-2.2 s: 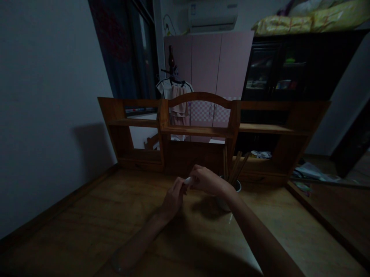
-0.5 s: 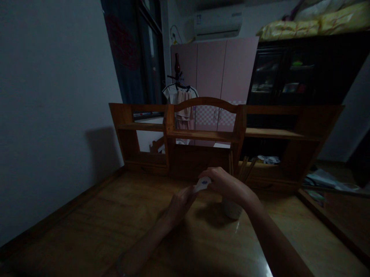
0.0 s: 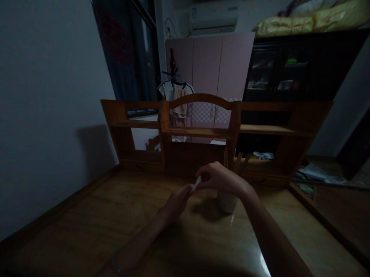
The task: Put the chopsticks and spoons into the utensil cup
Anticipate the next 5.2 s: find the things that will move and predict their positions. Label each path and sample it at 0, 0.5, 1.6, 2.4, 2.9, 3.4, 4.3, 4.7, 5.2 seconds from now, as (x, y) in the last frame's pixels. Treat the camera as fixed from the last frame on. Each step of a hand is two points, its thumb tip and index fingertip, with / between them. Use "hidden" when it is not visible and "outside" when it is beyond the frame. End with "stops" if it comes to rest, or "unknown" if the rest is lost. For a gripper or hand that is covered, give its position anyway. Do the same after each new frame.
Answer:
white ceramic spoon: (196, 184) (195, 184) (194, 184) (194, 182) (194, 183) (192, 183) (186, 187) (188, 191) (190, 193)
left hand: (191, 191)/(194, 191) (189, 191)/(191, 190) (191, 192)/(192, 193) (191, 193)/(191, 194) (192, 195)/(193, 190) (195, 197)/(195, 196) (193, 195)/(190, 198) (189, 193)/(188, 193) (192, 196)/(190, 200)
right hand: (196, 187)/(196, 181) (194, 175)/(203, 180) (196, 178)/(201, 182) (196, 182)/(199, 181) (188, 183)/(198, 186) (188, 193)/(188, 181) (184, 191)/(189, 190) (184, 182)/(189, 189) (186, 186)/(194, 187)

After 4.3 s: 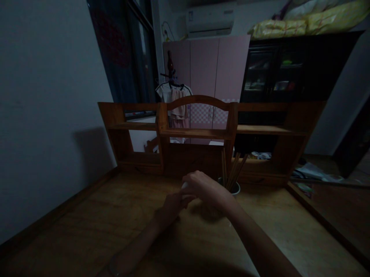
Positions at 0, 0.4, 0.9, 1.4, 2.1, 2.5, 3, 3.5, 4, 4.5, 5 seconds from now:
white ceramic spoon: (185, 189) (187, 192) (189, 195) (190, 190) (190, 193) (190, 192) (190, 191) (191, 193) (193, 193) (197, 186) (194, 190)
right hand: (182, 193)/(187, 191) (182, 184)/(187, 190) (184, 188)/(192, 188) (188, 195)/(193, 191) (200, 187)/(191, 189) (198, 192)/(192, 193) (196, 199)/(189, 193) (198, 198)/(190, 193) (203, 196)/(191, 194) (211, 187)/(194, 183) (204, 190)/(191, 193)

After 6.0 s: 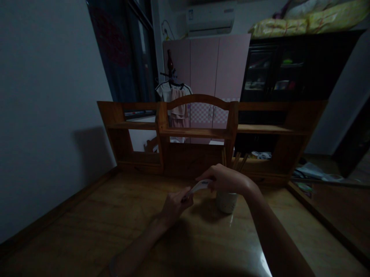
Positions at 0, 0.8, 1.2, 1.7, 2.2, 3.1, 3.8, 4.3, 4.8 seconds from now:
left hand: (191, 196)/(191, 190) (191, 196)/(191, 194) (190, 196)/(190, 195) (190, 199)/(191, 198) (190, 199)/(190, 198) (191, 199)/(192, 198) (192, 198)/(191, 200) (192, 197)/(193, 196) (188, 192)/(192, 196)
right hand: (214, 186)/(196, 182) (212, 186)/(194, 185) (213, 187)/(195, 185) (212, 188)/(196, 188) (211, 189)/(196, 190) (213, 189)/(198, 189) (213, 191)/(197, 190) (205, 199)/(191, 188) (194, 186)/(195, 184)

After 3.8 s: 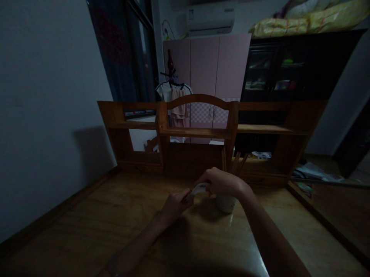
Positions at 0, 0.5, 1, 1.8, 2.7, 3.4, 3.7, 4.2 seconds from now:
white ceramic spoon: (199, 189) (196, 189) (193, 181) hidden (228, 185) (227, 189) stops
left hand: (192, 197)/(190, 200) (192, 196)/(193, 195) (188, 192)/(192, 195) (190, 191)/(195, 194) (191, 193)/(195, 195) (192, 193)/(195, 195) (189, 191)/(191, 192) (188, 198)/(182, 194)
right hand: (212, 190)/(197, 190) (205, 199)/(191, 187) (194, 185)/(195, 183) unknown

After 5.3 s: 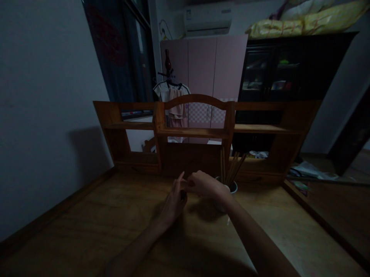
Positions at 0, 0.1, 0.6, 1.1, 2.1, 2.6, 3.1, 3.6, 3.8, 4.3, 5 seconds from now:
metal spoon: hidden hidden (184, 197) (197, 178) (233, 158) (240, 168) (235, 178) (233, 183) stops
left hand: (185, 195)/(183, 174) (185, 196)/(185, 175) (189, 197)/(187, 179) (187, 188)/(189, 183) (187, 191)/(190, 187) stops
right hand: (187, 189)/(191, 192) (188, 191)/(189, 193) (191, 194)/(189, 196) (206, 167)/(210, 171) (241, 147)/(237, 149) (250, 151)/(247, 151) (241, 170)/(238, 171) (240, 181)/(238, 178) (241, 183)/(239, 182) (240, 186)/(237, 185) (243, 189)/(240, 188)

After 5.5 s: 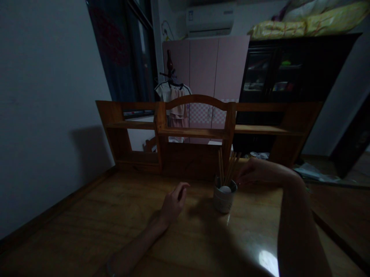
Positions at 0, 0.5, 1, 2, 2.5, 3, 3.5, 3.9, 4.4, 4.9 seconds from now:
right hand: (240, 182)/(239, 185) (236, 175)/(240, 185) (236, 173)/(240, 183) (239, 165)/(244, 174) (218, 189)/(210, 180) (211, 180)/(213, 179) (211, 180)/(212, 177) (211, 180)/(211, 175) (227, 170)/(230, 169) (237, 192)/(233, 186)

